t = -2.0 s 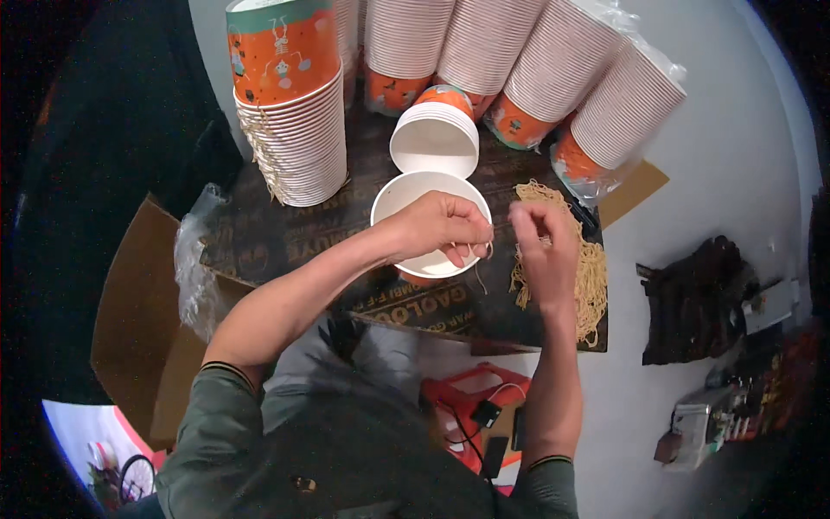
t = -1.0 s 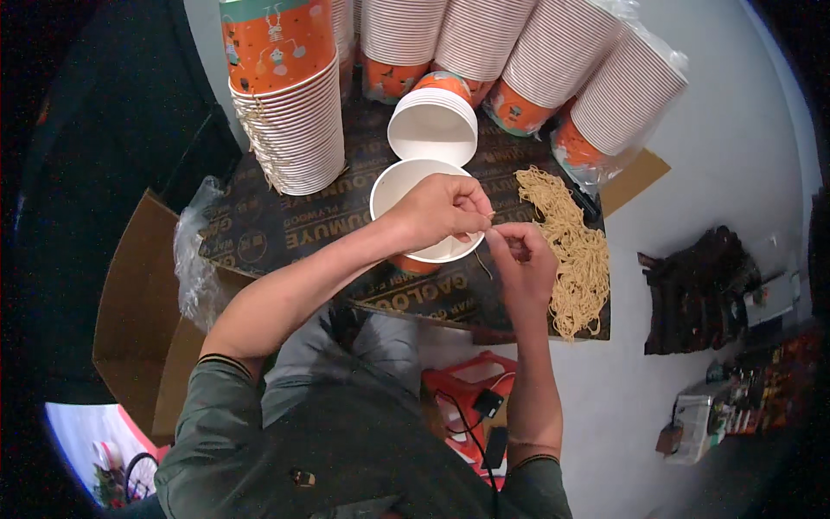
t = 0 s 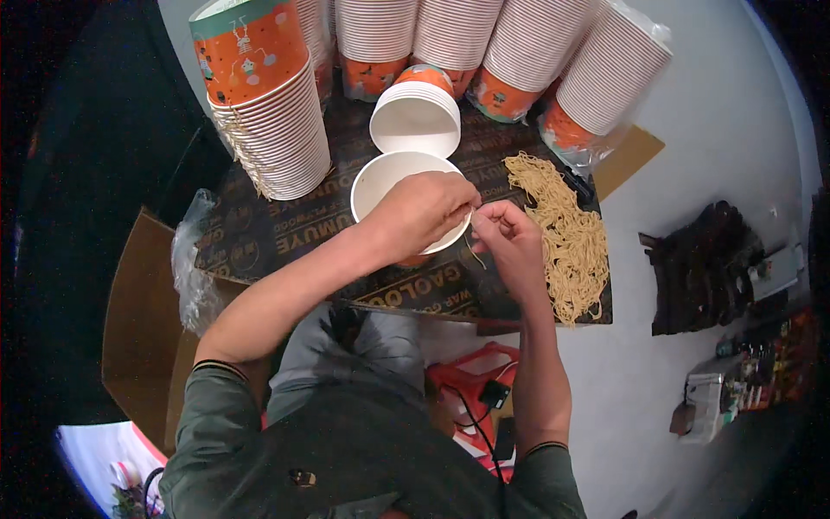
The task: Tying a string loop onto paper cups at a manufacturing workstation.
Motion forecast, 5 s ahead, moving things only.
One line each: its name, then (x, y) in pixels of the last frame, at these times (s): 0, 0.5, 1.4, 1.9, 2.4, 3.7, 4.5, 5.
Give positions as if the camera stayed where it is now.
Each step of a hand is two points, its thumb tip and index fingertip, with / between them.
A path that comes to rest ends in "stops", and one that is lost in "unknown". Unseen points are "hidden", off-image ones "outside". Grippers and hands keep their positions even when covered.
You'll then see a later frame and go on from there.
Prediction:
orange paper cup with white interior: (410, 209) (409, 206) (411, 210) (412, 212) (409, 209) (391, 224) (377, 227) (378, 214)
piece of tan string: (472, 223) (473, 219) (471, 212) (472, 214) (476, 216) (466, 224) (446, 233) (447, 230)
left hand: (467, 210)/(471, 202) (472, 210)/(471, 207) (466, 184)/(464, 191) (463, 174)/(457, 186) (464, 168)/(460, 179) (463, 212)/(460, 190) (442, 219)/(436, 221) (445, 219)/(440, 220)
right hand: (476, 218)/(474, 217) (478, 216)/(469, 208) (481, 218)/(475, 222) (483, 222)/(478, 228) (487, 222)/(482, 225) (467, 229)/(467, 226) (453, 238)/(448, 236) (453, 237)/(445, 233)

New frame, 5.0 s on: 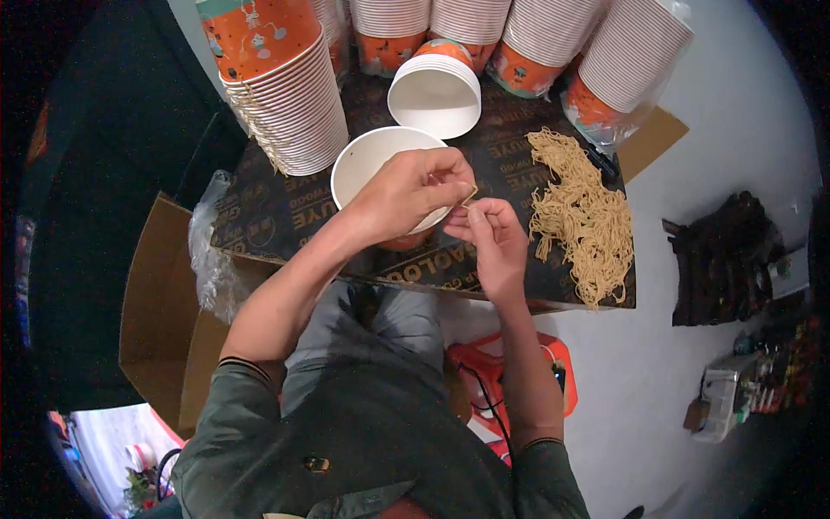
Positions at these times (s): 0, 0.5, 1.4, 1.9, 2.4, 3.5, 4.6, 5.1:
piece of tan string: (467, 202) (481, 204) (470, 215) (468, 223) (468, 223) (469, 229) stops
left hand: (464, 191)/(460, 192) (469, 194)/(470, 190) (461, 201)/(472, 188) (465, 198)/(476, 177) (465, 196)/(476, 176) (467, 201)/(484, 168) (469, 201)/(481, 169) (473, 204)/(487, 174)
right hand: (474, 210)/(465, 207) (476, 211)/(484, 203) (480, 206)/(479, 196) (470, 217)/(476, 203) (473, 213)/(480, 199) (482, 215)/(486, 204) (483, 209)/(483, 199) (487, 211)/(491, 206)

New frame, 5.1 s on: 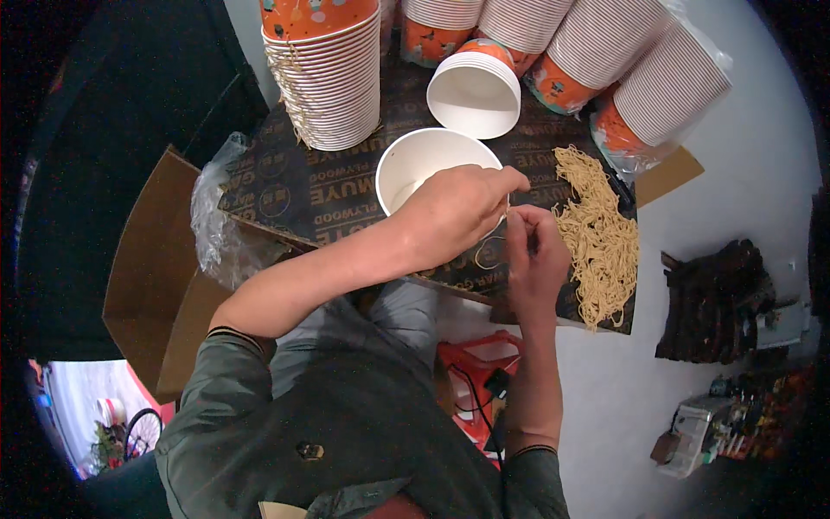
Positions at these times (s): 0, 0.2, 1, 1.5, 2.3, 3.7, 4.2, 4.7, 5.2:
orange paper cup with white interior: (441, 188) (440, 188) (445, 179) (445, 176) (474, 179) (483, 174) (464, 192) (451, 201) (453, 186)
piece of tan string: (494, 235) (494, 236) (498, 236) (520, 226) (520, 228) (543, 206) (537, 170) (536, 149) (529, 168)
left hand: (501, 210)/(520, 183) (500, 212)/(516, 189) (497, 214)/(492, 205) (493, 206)/(485, 197) (504, 230)/(511, 220) (447, 219)/(450, 215) (463, 196)/(471, 159) (533, 135)/(521, 160) (518, 164)/(502, 149)
right hand: (511, 219)/(515, 214) (512, 216)/(508, 216) (514, 212)/(504, 213) (537, 209)/(533, 194) (537, 206)/(533, 192) (617, 175)/(598, 155) (620, 135)/(600, 104) (571, 201)/(560, 199) (543, 186)/(535, 182)

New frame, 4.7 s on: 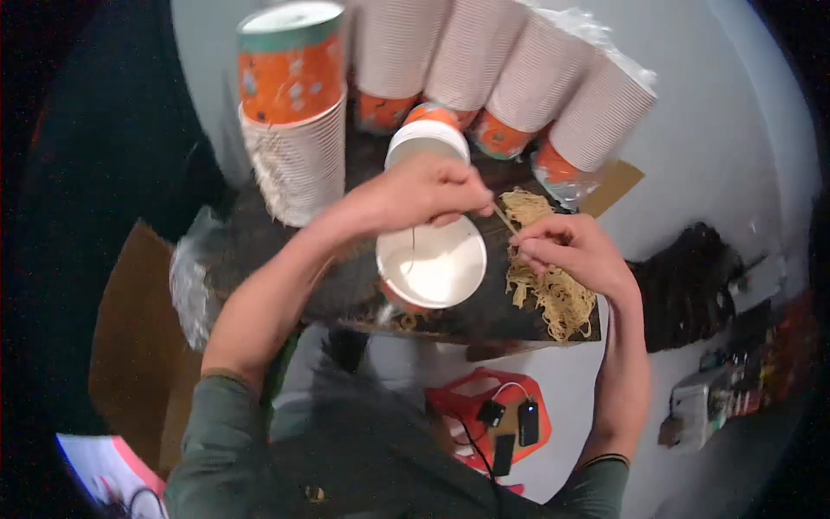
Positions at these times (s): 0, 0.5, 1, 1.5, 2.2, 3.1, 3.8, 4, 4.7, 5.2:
orange paper cup with white interior: (431, 262) (426, 247) (419, 230) (414, 228) (415, 229) (405, 220) stops
piece of tan string: (494, 208) (488, 220) (457, 199) (464, 209) (469, 211) (457, 202) (442, 182) (444, 183) (445, 184) (449, 193)
left hand: (492, 198)/(483, 219) (480, 221)/(464, 209) (422, 286)/(434, 261) (461, 268)/(457, 259) (469, 267)/(464, 260) (426, 267)/(429, 247) (414, 251)/(417, 223) (417, 252)/(421, 224) (419, 255)/(425, 225) (424, 257)/(427, 241)
right hand: (528, 244)/(519, 244) (501, 232)/(494, 230) (504, 235)/(497, 224) (498, 247)/(490, 236) (496, 258)/(493, 242) (471, 268)/(475, 262) (447, 255)/(455, 250) (447, 257)/(454, 251) stops

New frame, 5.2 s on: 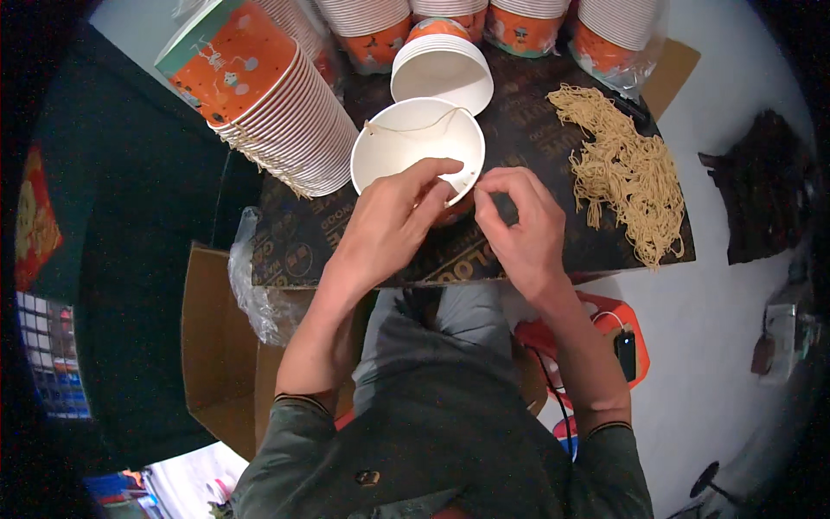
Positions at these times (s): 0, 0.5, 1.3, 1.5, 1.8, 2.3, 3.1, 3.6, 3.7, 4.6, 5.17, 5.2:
orange paper cup with white interior: (419, 160) (415, 176) (409, 193) (410, 195) (402, 200) (404, 195) (417, 190) (423, 193) (427, 193) (412, 191) (438, 193) (438, 193)
piece of tan string: (460, 110) (449, 122) (428, 132) (429, 135) (419, 137) (472, 162) (478, 166) (485, 168) (491, 169) (491, 181) (510, 169) (510, 169)
left hand: (451, 196)/(454, 174) (461, 196)/(456, 199) (459, 202)/(453, 199) (464, 211)/(456, 208) (453, 205)/(444, 206) (452, 193)/(448, 194) (465, 176)/(468, 175) (479, 187)/(484, 177) (485, 186)/(489, 177) (487, 189)/(482, 183) (497, 199)/(505, 198) (496, 199)/(505, 198)
right hand: (482, 194)/(489, 186) (487, 198)/(494, 189) (486, 206)/(490, 196) (486, 208)/(490, 199) (485, 209)/(486, 197) (500, 188)/(501, 175) (482, 182)/(486, 174) (491, 178)/(489, 174) (497, 179)/(494, 174) (497, 195)/(493, 166) (540, 191)/(528, 175) (541, 189)/(529, 174)

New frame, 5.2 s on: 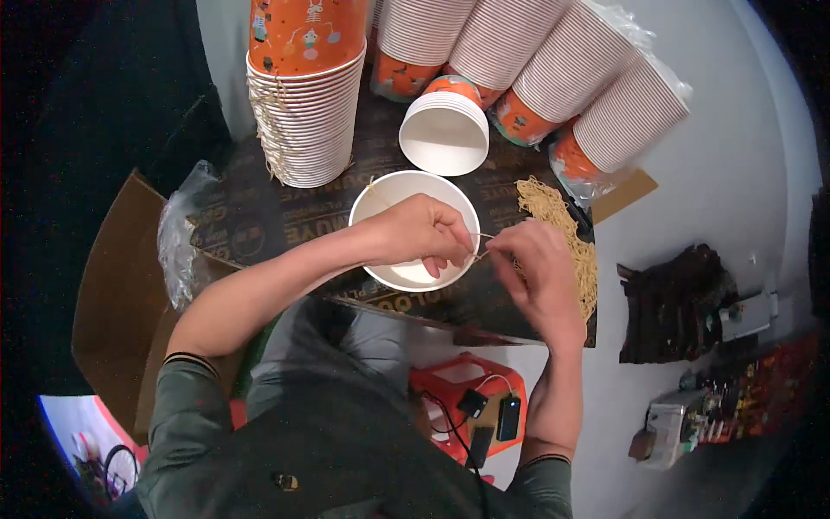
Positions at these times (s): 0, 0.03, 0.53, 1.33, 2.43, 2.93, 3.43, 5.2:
piece of tan string: (482, 235) (483, 234) (481, 239) (478, 264) (481, 255) (477, 248) stops
left hand: (462, 254)/(467, 255) (461, 253)/(467, 255) (475, 238)/(476, 237) (471, 260)/(472, 264) (477, 255)/(480, 248) (474, 258)/(479, 245) (474, 250)/(488, 240) (479, 238)/(484, 231)
right hand: (500, 260)/(499, 245) (501, 258)/(500, 245) (486, 269)/(492, 255) (502, 240)/(512, 231) (482, 268)/(493, 257) (475, 261)/(482, 259) (477, 250)/(469, 249) (478, 252)/(474, 253)

